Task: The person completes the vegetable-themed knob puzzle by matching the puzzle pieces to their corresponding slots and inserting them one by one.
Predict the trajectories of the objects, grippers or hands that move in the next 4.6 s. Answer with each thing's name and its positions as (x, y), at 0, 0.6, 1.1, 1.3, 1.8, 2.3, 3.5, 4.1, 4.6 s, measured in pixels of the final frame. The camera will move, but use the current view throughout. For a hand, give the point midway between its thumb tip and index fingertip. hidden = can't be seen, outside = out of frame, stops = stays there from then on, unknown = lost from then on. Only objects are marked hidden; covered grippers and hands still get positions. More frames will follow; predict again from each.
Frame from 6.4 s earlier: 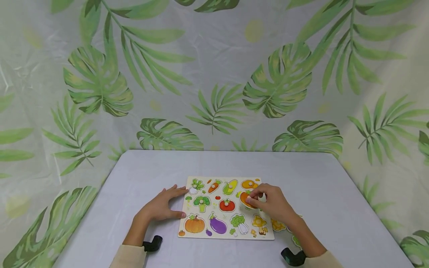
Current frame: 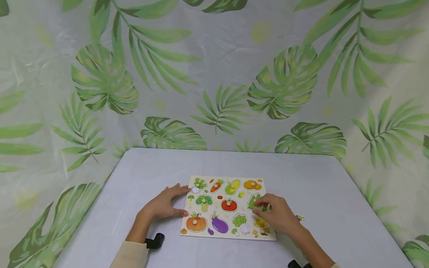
purple eggplant puzzle piece: (298, 220) (298, 220) (298, 220) (298, 220) (295, 224) (295, 223) (281, 212) (265, 211) (255, 210)
right hand: (255, 208) (277, 210) (289, 216) (291, 219) (295, 221) (294, 219) (280, 210) (264, 209) (254, 209)

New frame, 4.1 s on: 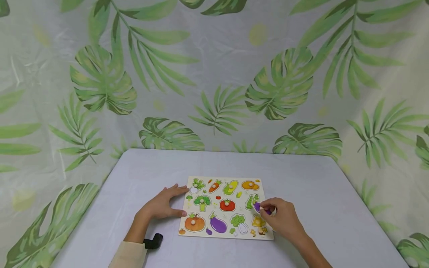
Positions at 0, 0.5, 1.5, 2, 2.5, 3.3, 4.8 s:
purple eggplant puzzle piece: (263, 209) (252, 209) (233, 211) (223, 217) (218, 222) stops
right hand: (262, 208) (252, 209) (233, 210) (224, 215) (217, 220) (216, 223) (242, 212)

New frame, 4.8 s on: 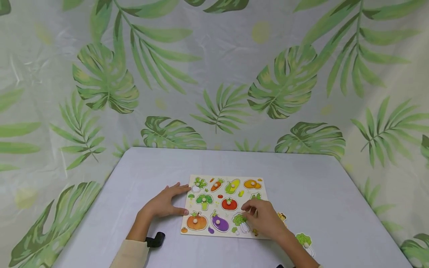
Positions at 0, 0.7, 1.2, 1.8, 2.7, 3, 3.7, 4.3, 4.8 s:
green and white cabbage puzzle piece: (305, 243) (305, 243) (305, 243) (305, 243) (305, 243) (305, 243) (304, 244) (296, 227) (283, 219)
right hand: (244, 211) (262, 210) (279, 213) (291, 225) (298, 240) (299, 241) (305, 244) (297, 227) (284, 219)

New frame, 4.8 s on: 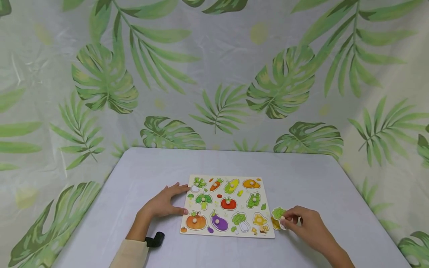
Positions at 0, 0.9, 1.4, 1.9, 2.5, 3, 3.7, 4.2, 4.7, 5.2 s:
green and white cabbage puzzle piece: (282, 218) (266, 214) (253, 216) (245, 219) (241, 222) stops
right hand: (282, 218) (267, 214) (255, 216) (247, 219) (244, 222) (244, 221) (242, 223) (243, 222) (244, 221) (253, 218)

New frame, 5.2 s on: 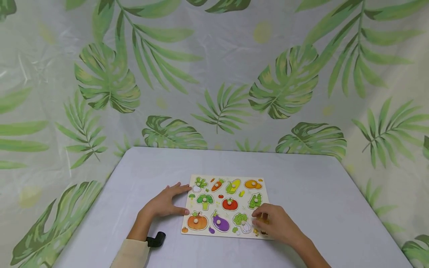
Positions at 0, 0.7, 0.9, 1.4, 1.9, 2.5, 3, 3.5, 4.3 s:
yellow mushroom puzzle piece: (281, 220) (281, 220) (281, 220) (281, 220) (281, 220) (281, 220) (282, 216) (273, 215) (263, 219)
right hand: (254, 219) (265, 215) (269, 216) (277, 217) (281, 223) (283, 220) (283, 216) (275, 215) (268, 218)

